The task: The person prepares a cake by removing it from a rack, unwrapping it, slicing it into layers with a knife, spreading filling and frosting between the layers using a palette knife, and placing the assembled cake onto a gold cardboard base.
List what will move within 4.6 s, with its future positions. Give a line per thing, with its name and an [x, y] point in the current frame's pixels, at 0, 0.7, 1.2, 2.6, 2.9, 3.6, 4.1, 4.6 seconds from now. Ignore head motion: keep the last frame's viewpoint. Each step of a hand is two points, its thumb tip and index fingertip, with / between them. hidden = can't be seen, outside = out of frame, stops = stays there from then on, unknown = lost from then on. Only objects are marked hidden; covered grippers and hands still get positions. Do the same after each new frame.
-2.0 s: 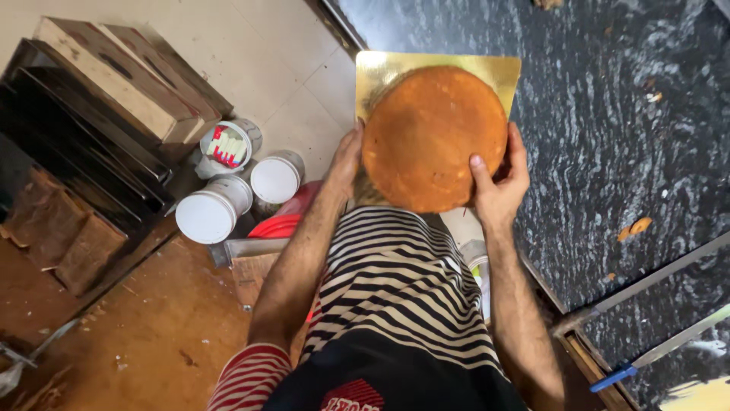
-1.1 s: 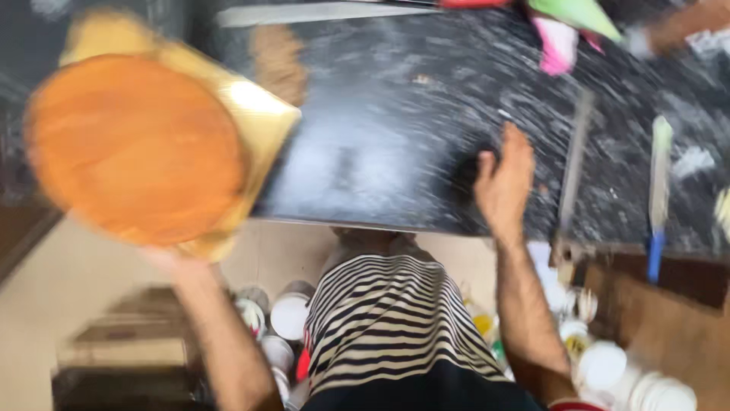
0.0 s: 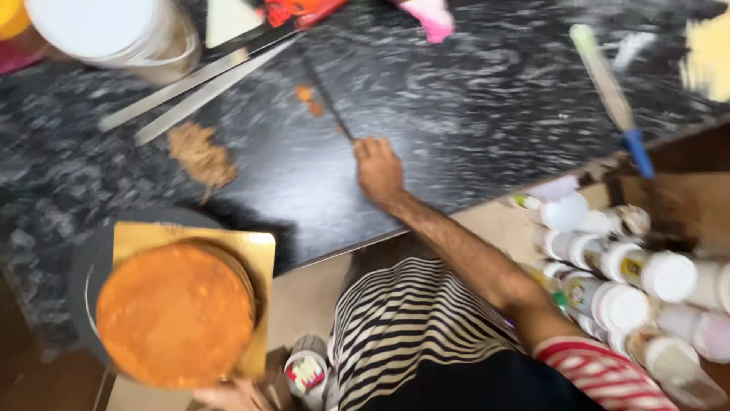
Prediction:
round sponge cake on gold board: [177, 314] [348, 240] [335, 185] [403, 162] [390, 147] [370, 148] [392, 132] [414, 132]
dark grey cake turntable: [160, 291] [344, 209] [354, 168] [429, 146] [414, 160] stops
blue-handled palette knife: [611, 98] [612, 96] outside [531, 96] [577, 114] [666, 86] [555, 154] [461, 107]
long wooden-handled knife: [331, 105] [310, 92] [310, 92] [310, 92] [310, 92] [310, 92] hidden hidden
small orange cake scrap: [306, 95] [301, 113] stops
left hand: [191, 345]/[192, 325] [305, 261]/[298, 249] [296, 203]/[281, 198] [391, 234]/[384, 211] [361, 224]/[367, 214] [345, 215]/[354, 216] [347, 206]/[347, 205] [374, 208]/[369, 202]
right hand: [361, 154]/[359, 143] [584, 118]/[605, 102] [715, 42]/[722, 23] [561, 137]/[562, 114] [572, 181]/[584, 150] [681, 127]/[683, 106] [578, 191]/[568, 172] [519, 167]/[496, 146]

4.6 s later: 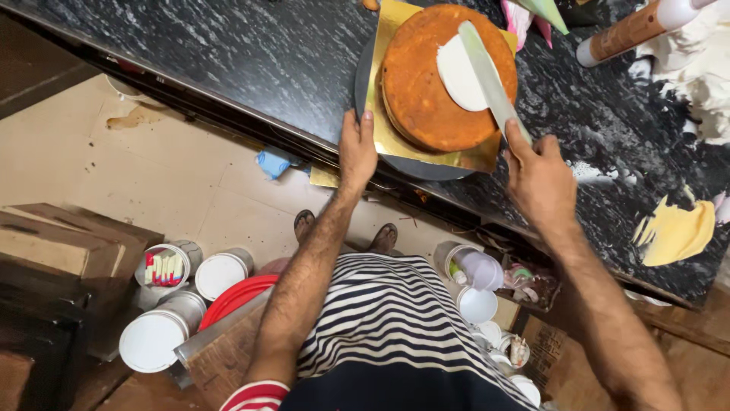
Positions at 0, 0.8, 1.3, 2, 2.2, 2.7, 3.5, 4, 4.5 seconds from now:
round sponge cake on gold board: [448, 78] [443, 89] [446, 96] [449, 92] [450, 89] [449, 90] [438, 101] [446, 90] [442, 86]
blue-handled palette knife: [495, 91] [486, 127] [461, 144] [514, 146] [481, 144] [465, 143] [511, 142] [503, 105] [525, 117]
left hand: [368, 112]/[366, 112] [364, 144]/[358, 133] [398, 181]/[386, 151] [402, 194]/[393, 165] [394, 183]/[381, 146] [398, 187]/[383, 155] [381, 185]/[371, 148] [369, 148]/[367, 133] [362, 147]/[365, 144]
right hand: [505, 158]/[503, 125] [497, 193]/[499, 164] [477, 214]/[480, 179] [511, 193]/[511, 163] [484, 213]/[490, 181] [467, 214]/[475, 180] [505, 208]/[508, 177] [501, 168]/[506, 143] [532, 175]/[528, 141]

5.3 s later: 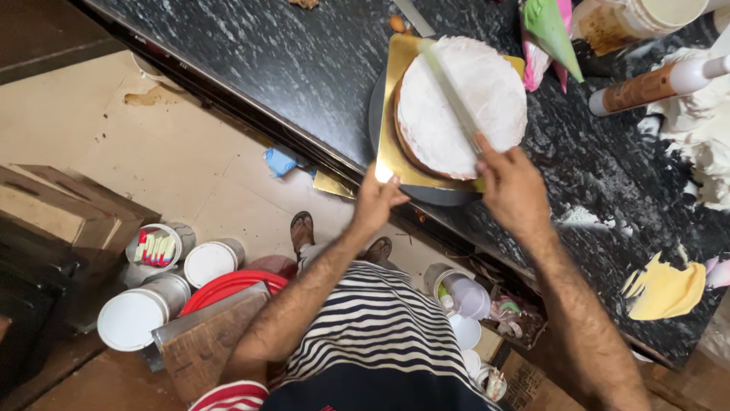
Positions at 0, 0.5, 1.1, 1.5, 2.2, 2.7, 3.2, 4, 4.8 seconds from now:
blue-handled palette knife: [459, 108] [534, 162] [446, 166] [476, 80] [471, 160] [461, 166] [554, 219] [475, 161] [571, 182]
left hand: [394, 176]/[390, 159] [374, 117]/[379, 120] [393, 213]/[393, 179] [403, 198]/[402, 172] [384, 202]/[377, 159] [358, 144]/[344, 105] [379, 156]/[368, 114] [383, 121]/[384, 117] [398, 187]/[385, 159]
right hand: [487, 173]/[485, 143] [545, 223]/[548, 195] [441, 235]/[450, 205] [526, 168]/[499, 124] [552, 189]/[504, 160] [527, 189]/[496, 164] [645, 250]/[598, 226] [503, 206]/[495, 178] [534, 242]/[538, 224]

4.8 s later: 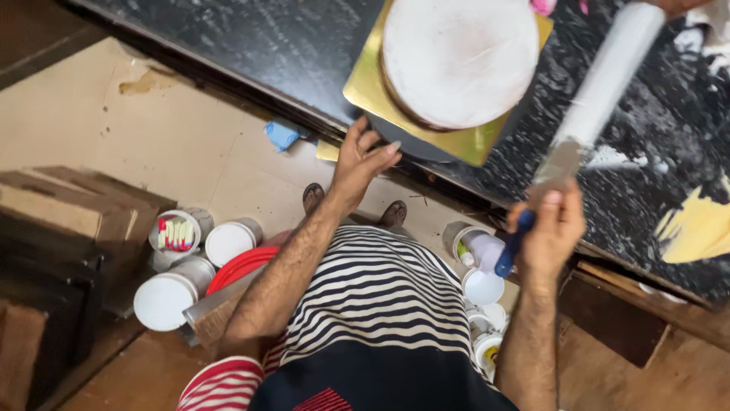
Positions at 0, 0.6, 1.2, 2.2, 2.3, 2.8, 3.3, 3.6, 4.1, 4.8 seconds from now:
round sponge cake on gold board: [459, 57] [461, 57] [463, 56] [423, 70] stops
blue-handled palette knife: [582, 120] [543, 163] [555, 187] [646, 215] [629, 218] [543, 221] [558, 183] [609, 158] outside outside
left hand: [391, 147]/[376, 118] [421, 149]/[374, 85] [416, 134]/[383, 81] [406, 213]/[430, 180] [439, 212]/[470, 174] [460, 194]/[476, 170] [450, 161]/[463, 130] [443, 159]/[443, 153] [440, 156]/[441, 138] [443, 193]/[454, 139]
right hand: [542, 192]/[546, 171] [513, 179]/[527, 175] [522, 200]/[537, 198] [585, 257]/[628, 243] [569, 249]/[605, 235] [550, 275]/[542, 267] [557, 244]/[555, 240] [580, 217]/[597, 206] [693, 283]/[709, 269] outside

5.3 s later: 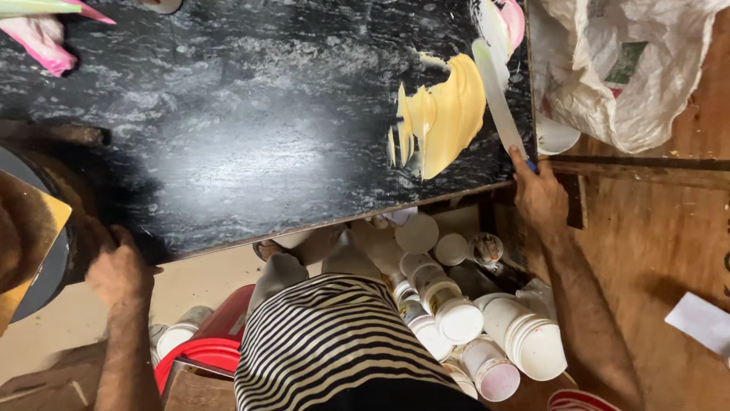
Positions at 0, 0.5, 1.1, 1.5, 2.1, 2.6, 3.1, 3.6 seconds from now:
blue-handled palette knife: [502, 108] [503, 144] [422, 155] [307, 178] [474, 48] [463, 5] [369, 180] [353, 187]
left hand: [161, 269]/[113, 223] [161, 272]/[115, 226] [140, 246]/[122, 231] [140, 239]/[124, 228] [134, 253]/[118, 231] [150, 268]/[112, 227] [140, 237]/[131, 230] [133, 247]/[114, 228]
right hand: [517, 175]/[512, 149] [508, 218]/[518, 193] [437, 215]/[445, 192] [321, 254]/[318, 220] [468, 105]/[485, 75] [458, 44]/[472, 1] [401, 246]/[394, 214] [365, 245]/[369, 220]

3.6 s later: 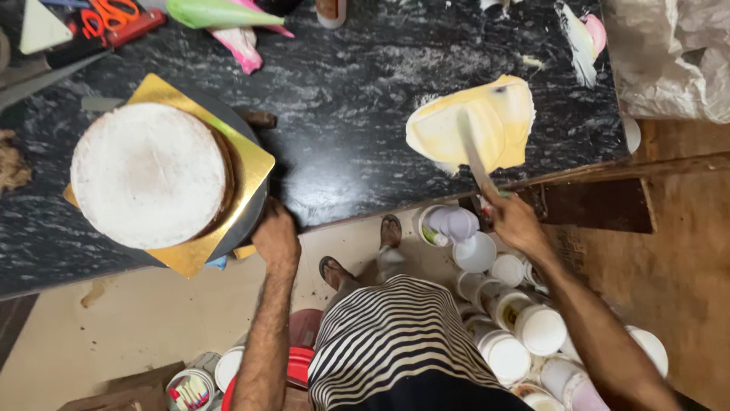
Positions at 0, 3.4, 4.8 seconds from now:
blue-handled palette knife: [474, 158] [536, 160] [458, 172]
right hand: [488, 208]/[488, 188] [521, 198]/[520, 192] [489, 225]/[492, 206]

